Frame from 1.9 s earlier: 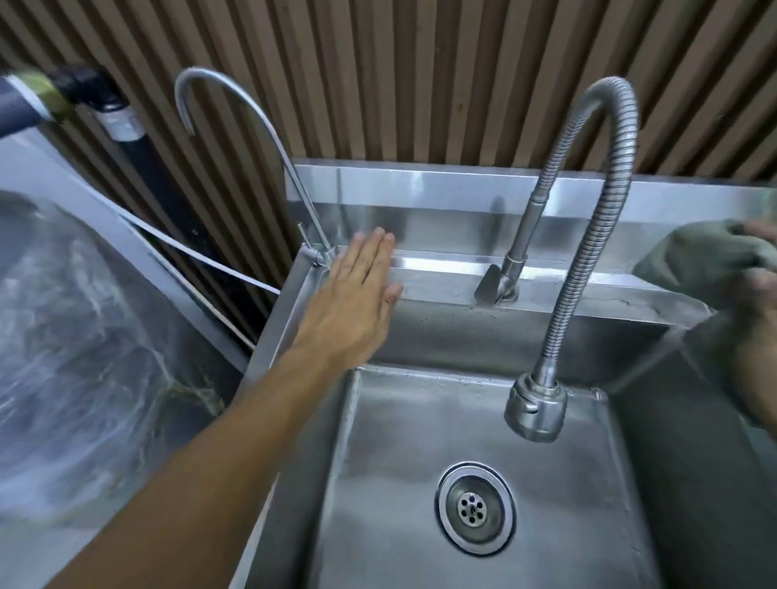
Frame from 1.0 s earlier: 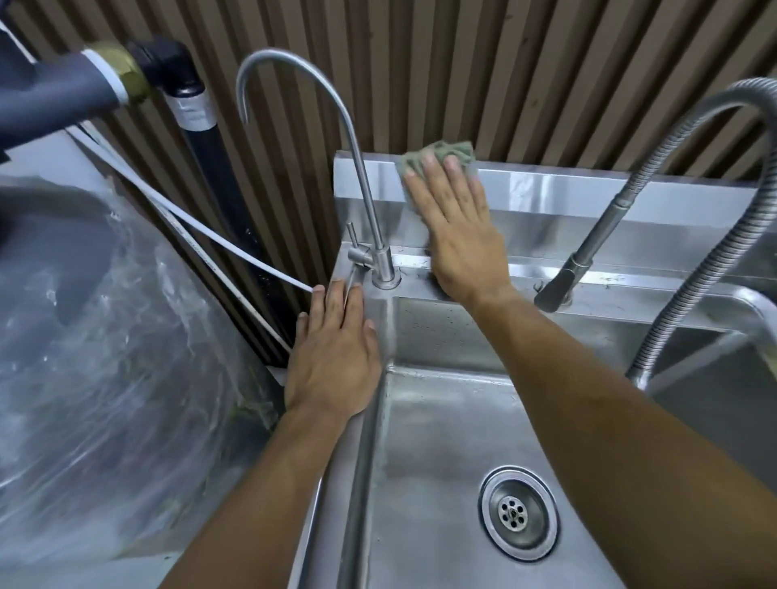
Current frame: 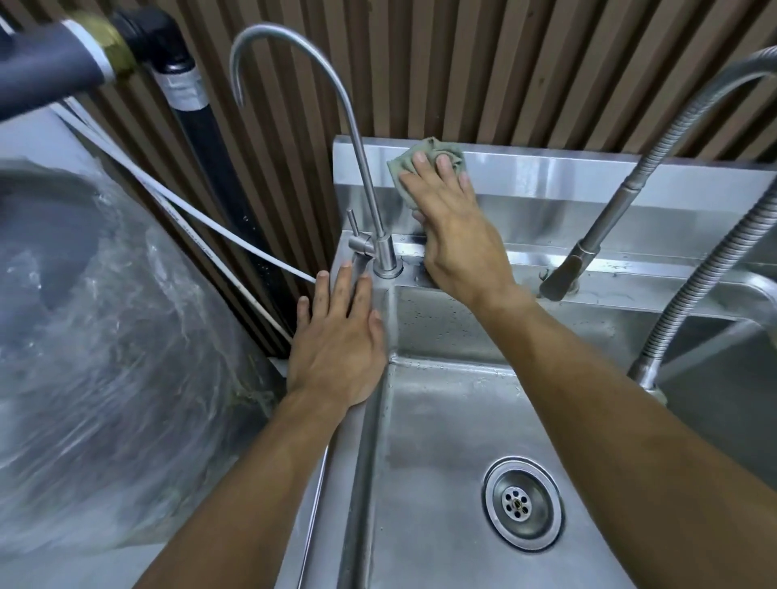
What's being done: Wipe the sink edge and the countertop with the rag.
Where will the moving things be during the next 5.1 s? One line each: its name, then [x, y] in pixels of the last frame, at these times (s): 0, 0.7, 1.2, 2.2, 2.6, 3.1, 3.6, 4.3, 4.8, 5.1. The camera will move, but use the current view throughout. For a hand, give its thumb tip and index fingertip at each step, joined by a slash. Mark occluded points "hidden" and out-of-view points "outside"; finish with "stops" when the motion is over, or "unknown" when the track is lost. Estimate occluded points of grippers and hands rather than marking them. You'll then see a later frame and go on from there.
green rag: [422, 168] [423, 247] [440, 270] [428, 263] [439, 262] [446, 260] [435, 253] [508, 263] [433, 226] [502, 237]
right hand: [441, 219]/[411, 165] [405, 284]/[402, 239] [460, 351]/[466, 309] [457, 210]/[473, 221] [409, 270]/[409, 239] [425, 282]/[424, 249] [422, 270]/[433, 236] [478, 263]/[524, 245] [415, 252]/[413, 207] [492, 252]/[504, 217]

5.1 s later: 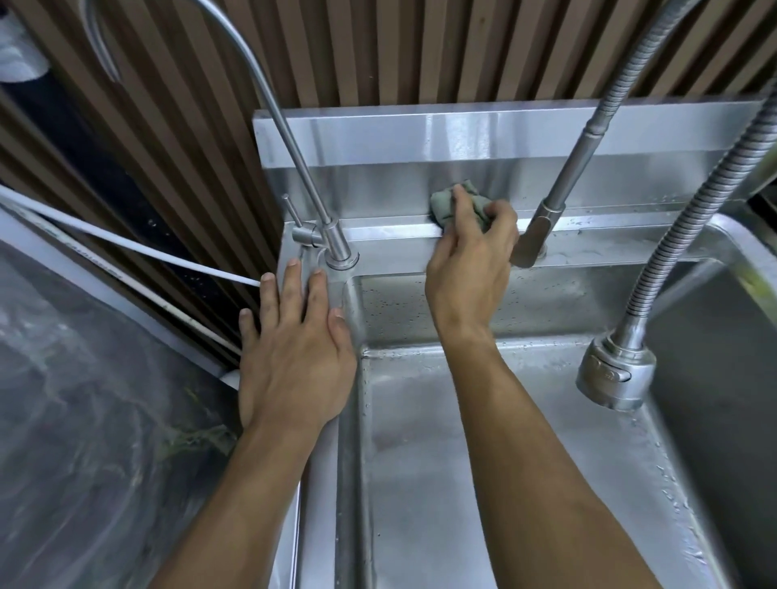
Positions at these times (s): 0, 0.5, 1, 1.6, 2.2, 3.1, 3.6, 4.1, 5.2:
green rag: [460, 208] [475, 195] [484, 204] [460, 213] [477, 214] [457, 235] [458, 242] [458, 263] [612, 222]
left hand: [329, 307]/[313, 263] [329, 310]/[312, 266] [329, 311]/[313, 268] [329, 311]/[313, 268] [328, 309]/[313, 267] [332, 313]/[314, 271] [335, 313]/[315, 272] [379, 299]/[374, 268] [487, 244]/[483, 191]
right hand: [451, 225]/[459, 185] [460, 203]/[493, 183] [438, 239]/[479, 196] [436, 270]/[455, 206] [448, 229]/[501, 196] [430, 240]/[457, 205] [426, 254]/[443, 228] [442, 272]/[438, 258] [564, 248]/[580, 188]

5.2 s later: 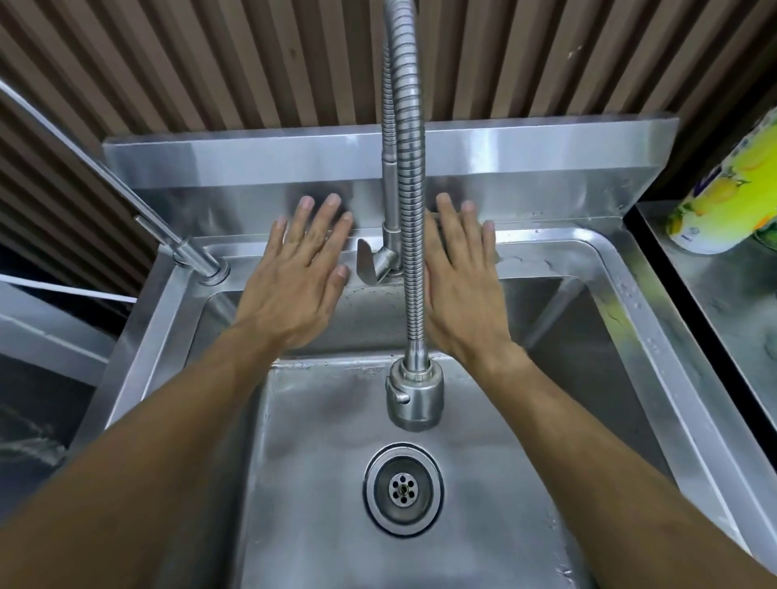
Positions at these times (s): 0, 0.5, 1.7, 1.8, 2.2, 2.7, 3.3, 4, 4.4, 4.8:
green rag: [461, 240] [463, 242] [498, 238] [503, 235] [479, 242] [513, 243] [531, 236] [595, 225] [573, 231] [575, 228]
left hand: [343, 262]/[340, 210] [344, 267]/[356, 229] [345, 267]/[356, 234] [345, 267]/[356, 235] [346, 269]/[351, 245] [343, 269]/[353, 238] [344, 265]/[355, 232] [349, 271]/[375, 223] unknown
right hand: [417, 266]/[431, 208] [406, 267]/[408, 218] [474, 261]/[487, 217] [483, 259]/[503, 215] [440, 259]/[460, 219] [483, 258]/[506, 215] [489, 234]/[548, 210] [542, 217]/[625, 206] [530, 229]/[597, 209] [534, 225]/[605, 210]

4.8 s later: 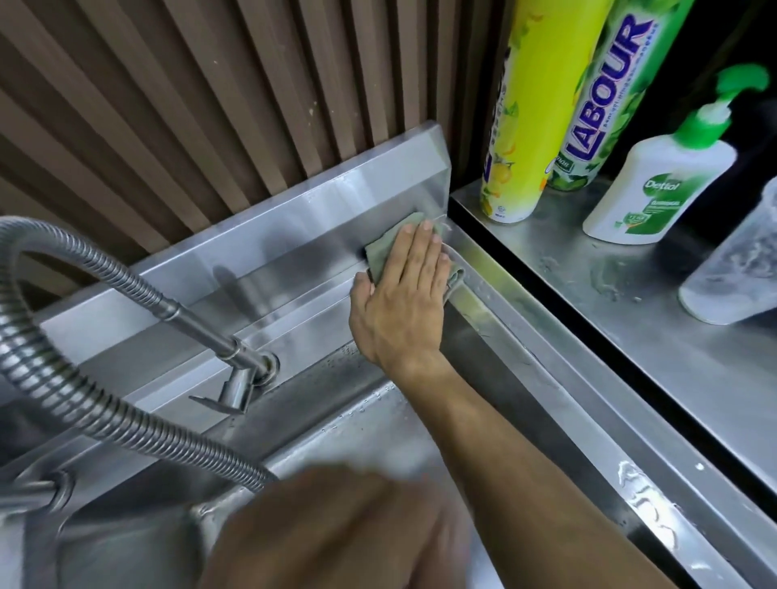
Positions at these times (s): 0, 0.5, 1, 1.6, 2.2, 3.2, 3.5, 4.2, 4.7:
green rag: [408, 253] [420, 250] [411, 265] [430, 258] [431, 258] [373, 317] [400, 279] [360, 293] [467, 276]
right hand: [371, 267]/[424, 225] [380, 257]/[429, 222] [362, 266]/[419, 231] [391, 257]/[435, 220] [397, 250]/[445, 221] [333, 327]/[360, 279] [378, 294]/[408, 249] [330, 298]/[373, 255] [452, 286]/[486, 243]

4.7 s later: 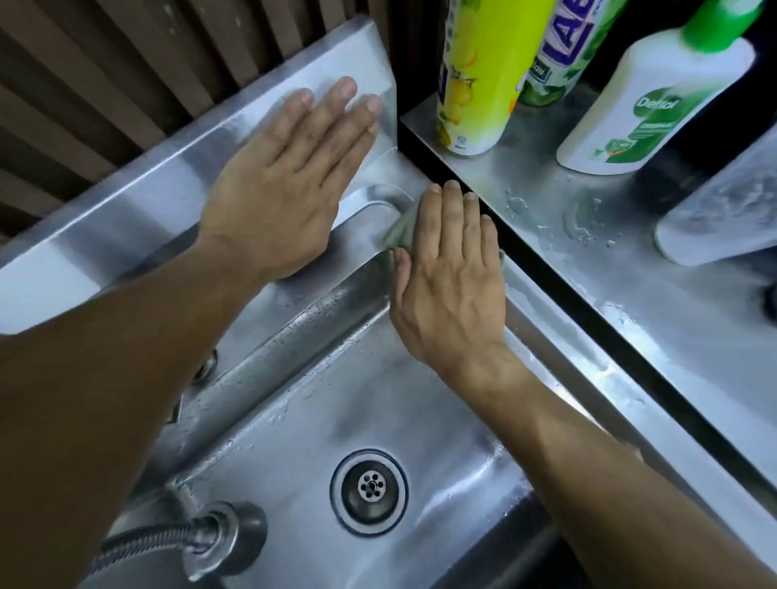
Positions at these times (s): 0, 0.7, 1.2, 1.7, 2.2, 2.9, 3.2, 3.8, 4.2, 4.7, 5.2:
green rag: [425, 231] [455, 262] [496, 311] [529, 348] [569, 399] [617, 428] [709, 517] [753, 585] outside outside outside
left hand: [341, 175]/[374, 106] [422, 245]/[435, 192] [433, 265]/[450, 209] [476, 310]/[501, 252] [499, 330]/[521, 272] [542, 371]/[570, 311] [551, 380]/[575, 318] [608, 425]/[609, 345] [636, 471]/[660, 404] [687, 513]/[698, 434] [694, 524]/[699, 440]
right hand: [408, 245]/[445, 187] [433, 275]/[462, 217] [478, 324]/[512, 267] [513, 364]/[548, 304] [556, 423]/[597, 363] [593, 438]/[638, 379] [696, 544]/[734, 474] outside/[767, 525] outside outside outside

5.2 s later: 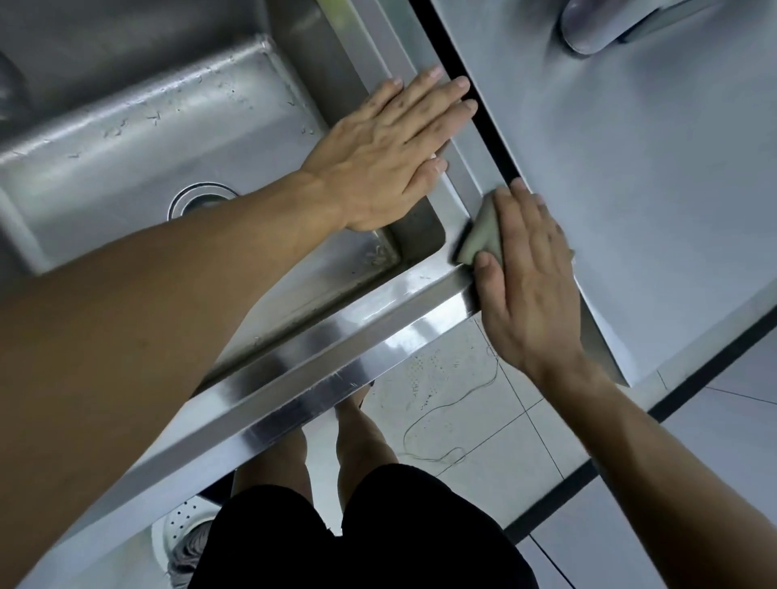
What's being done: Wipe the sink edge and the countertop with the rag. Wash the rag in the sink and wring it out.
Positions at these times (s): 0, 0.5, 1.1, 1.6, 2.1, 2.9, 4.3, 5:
green rag: [498, 236] [350, 319] [129, 222] [33, 202] [54, 208] [83, 227] [125, 162] [69, 145]
left hand: [438, 155]/[462, 92] [399, 144]/[423, 83] [4, 188]/[44, 180] outside outside outside [90, 139]/[93, 149] [37, 126]/[68, 141]
right hand: [492, 250]/[511, 194] [305, 331]/[320, 300] [86, 227]/[164, 221] outside/[27, 160] outside/[50, 179] [51, 225]/[80, 215] [131, 135]/[121, 133] [72, 127]/[80, 156]

